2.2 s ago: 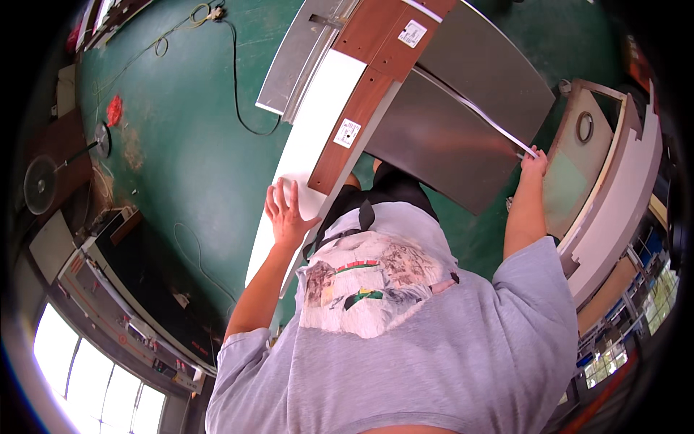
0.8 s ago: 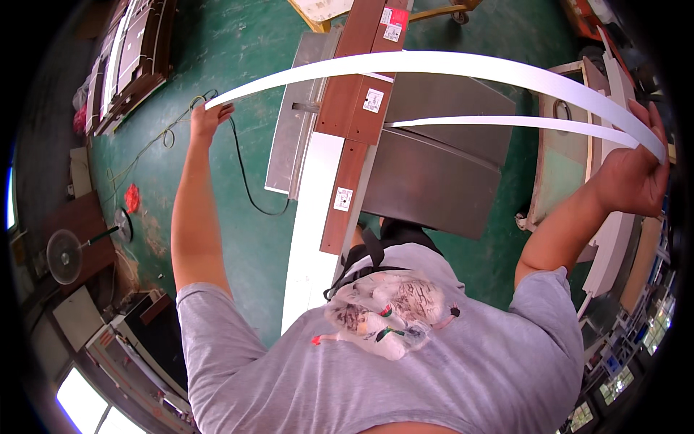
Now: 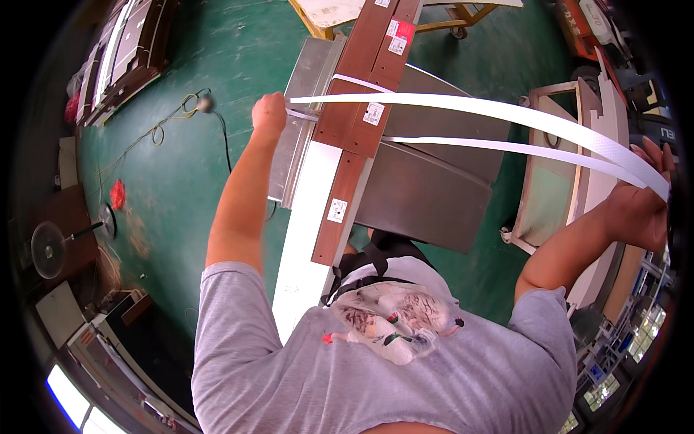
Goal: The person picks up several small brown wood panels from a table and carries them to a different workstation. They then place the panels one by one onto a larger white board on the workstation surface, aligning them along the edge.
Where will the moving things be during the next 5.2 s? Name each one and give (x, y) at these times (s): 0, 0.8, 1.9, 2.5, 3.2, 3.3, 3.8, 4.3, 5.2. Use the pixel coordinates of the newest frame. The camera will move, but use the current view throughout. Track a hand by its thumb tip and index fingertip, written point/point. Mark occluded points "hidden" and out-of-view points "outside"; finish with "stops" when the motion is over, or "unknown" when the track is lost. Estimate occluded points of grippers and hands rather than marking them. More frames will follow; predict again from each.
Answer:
bundle of long brown and white panels: (336, 169) (336, 169) (339, 165) (337, 165) (341, 160) (339, 162) (340, 163) (350, 132) (347, 142)
white plastic strap: (499, 111) (526, 76) (324, 115) (362, 92) stops
left hand: (281, 105)/(282, 104) (298, 141)/(277, 120) (296, 279)/(283, 273) (295, 281)/(286, 272) (281, 305)/(278, 300) (280, 309)/(279, 305) (278, 318)/(277, 316) (285, 289)/(283, 290) (347, 207)/(325, 166)

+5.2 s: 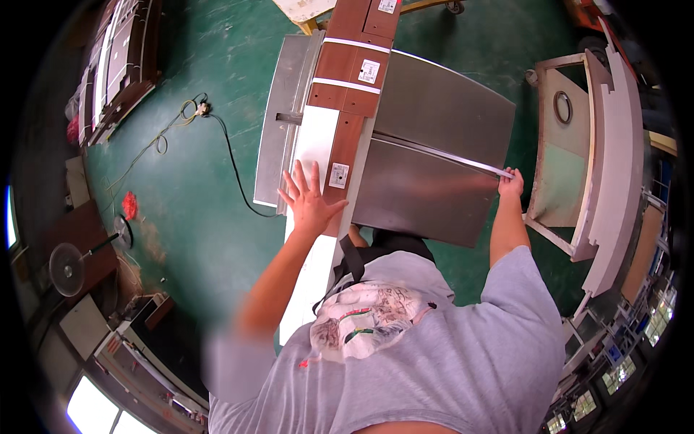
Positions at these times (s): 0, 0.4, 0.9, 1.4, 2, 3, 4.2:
white plastic strap: (455, 158) (482, 125) (462, 39) (390, 94) (287, 131) outside (253, 90)
left hand: (344, 202)/(316, 164) (351, 200)/(318, 161) (350, 200)/(319, 160) (334, 171)/(350, 141) (143, 180)/(138, 185) (275, 115)/(274, 110) (316, 268)/(292, 251)
right hand: (521, 168)/(518, 169) (482, 114)/(481, 92) (397, 107)/(387, 88) (367, 163)/(365, 160) (459, 117)/(458, 102) (626, 146)/(620, 102) (268, 87)/(275, 79)

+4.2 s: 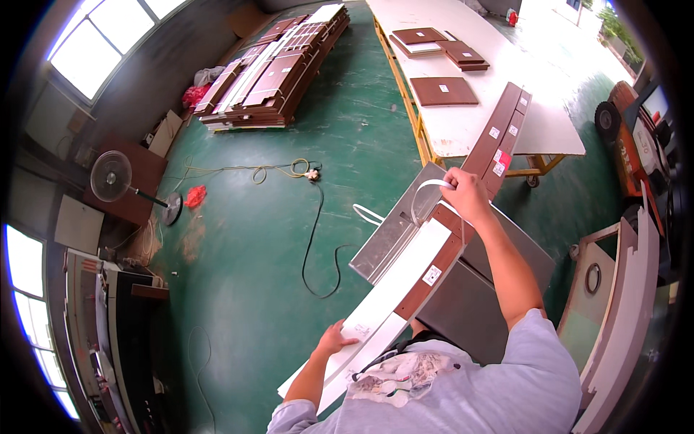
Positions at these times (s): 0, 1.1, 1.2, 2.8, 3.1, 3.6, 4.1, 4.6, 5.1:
bundle of long brown and white panels: (436, 246) (436, 243) (441, 243) (454, 228) (466, 213) (470, 212) (468, 206) stops
white plastic strap: (432, 182) (487, 193) stops
white plastic strap: hidden hidden hidden (504, 299) (504, 299) (504, 299) (504, 299) (497, 298) (490, 238)
left hand: (362, 342)/(345, 320) (356, 332)/(344, 316) (345, 337)/(336, 325) (304, 372)/(298, 370) (323, 353)/(315, 355) (348, 356)/(335, 325) (360, 363)/(346, 334) (361, 348)/(347, 317) (441, 222)/(452, 217)
right hand: (446, 186)/(451, 184) (430, 306)/(438, 302) (423, 311)/(425, 316) (411, 300)/(408, 307) (434, 276)/(435, 285) (435, 269)/(429, 292) (470, 274)/(463, 288) (543, 316)/(538, 317) (477, 241)/(477, 233)

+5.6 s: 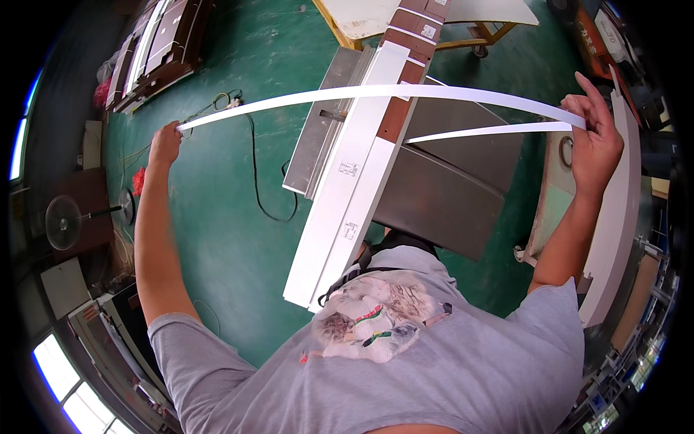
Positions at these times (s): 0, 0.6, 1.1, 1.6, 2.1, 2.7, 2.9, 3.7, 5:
white plastic strap: (412, 90) (441, 73) (466, 81) (421, 18) (330, 89) (376, 125) stops
left hand: (181, 129)/(183, 125) (284, 96)/(287, 94) (326, 109)/(315, 98) (326, 233)/(312, 222) (328, 232)/(312, 221) (342, 240)/(314, 218) (343, 240)/(315, 218) (310, 291)/(312, 287) (307, 289)/(318, 283)
right hand: (573, 98)/(581, 75) (614, 99)/(606, 81) (619, 101)/(607, 102) (494, 28)/(489, 12) (348, 89)/(357, 83) (369, 104)/(370, 87) (363, 154)/(369, 123) (357, 160)/(362, 130) (384, 164)/(410, 152)

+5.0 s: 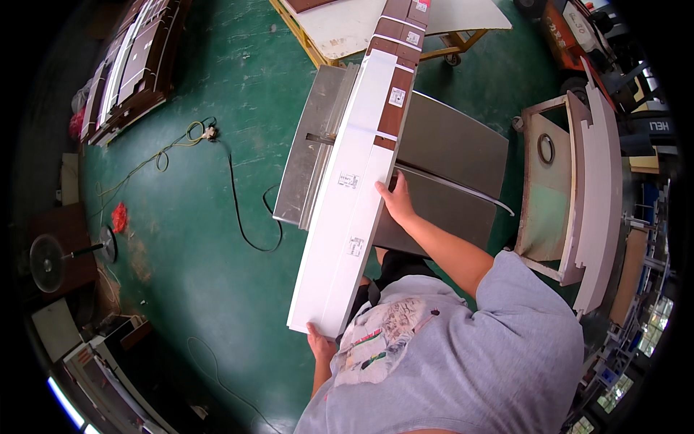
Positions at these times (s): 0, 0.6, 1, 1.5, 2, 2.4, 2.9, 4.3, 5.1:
bundle of long brown and white panels: (388, 87) (377, 80) (392, 76) (384, 66) stops
white plastic strap: (461, 187) (461, 187) (461, 187) (439, 189) (483, 165) (341, 104) (320, 104) (447, 96) (433, 72)
left hand: (309, 321)/(319, 313) (342, 221)/(343, 218) (365, 175)/(331, 160) (354, 199)/(374, 155) (365, 183)/(370, 139) (269, 115)/(263, 116) (189, 131)/(186, 136) (308, 125)/(311, 127) (326, 134)/(328, 132)
right hand: (378, 185)/(402, 169) (373, 130)/(406, 117) unknown

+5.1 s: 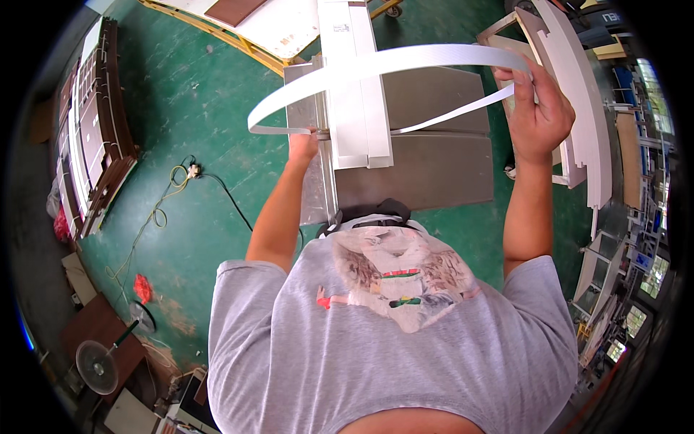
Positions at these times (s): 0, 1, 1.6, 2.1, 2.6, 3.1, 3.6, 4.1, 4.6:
bundle of long brown and white panels: (350, 54) (350, 54) (350, 54) (350, 54) (350, 54) (350, 54) (350, 54) (357, 21) (360, 37)
white plastic strap: (412, 55) (420, 60) (347, 106) (364, 132) stops
left hand: (316, 133)/(316, 130) (317, 128)/(316, 125) (320, 122)/(314, 122) (354, 141)/(357, 129) (311, 159)/(308, 150) (334, 165)/(324, 153) (326, 173)/(310, 166) (345, 160)/(348, 164) (354, 178)/(356, 180)
right hand: (518, 64)/(516, 51) (509, 80)/(513, 65) (391, 116)/(389, 109) (355, 187)/(330, 173) (357, 192)/(328, 178) (354, 188)/(332, 179) (346, 188)/(327, 177) (368, 127)/(379, 127) (375, 148)/(380, 150)

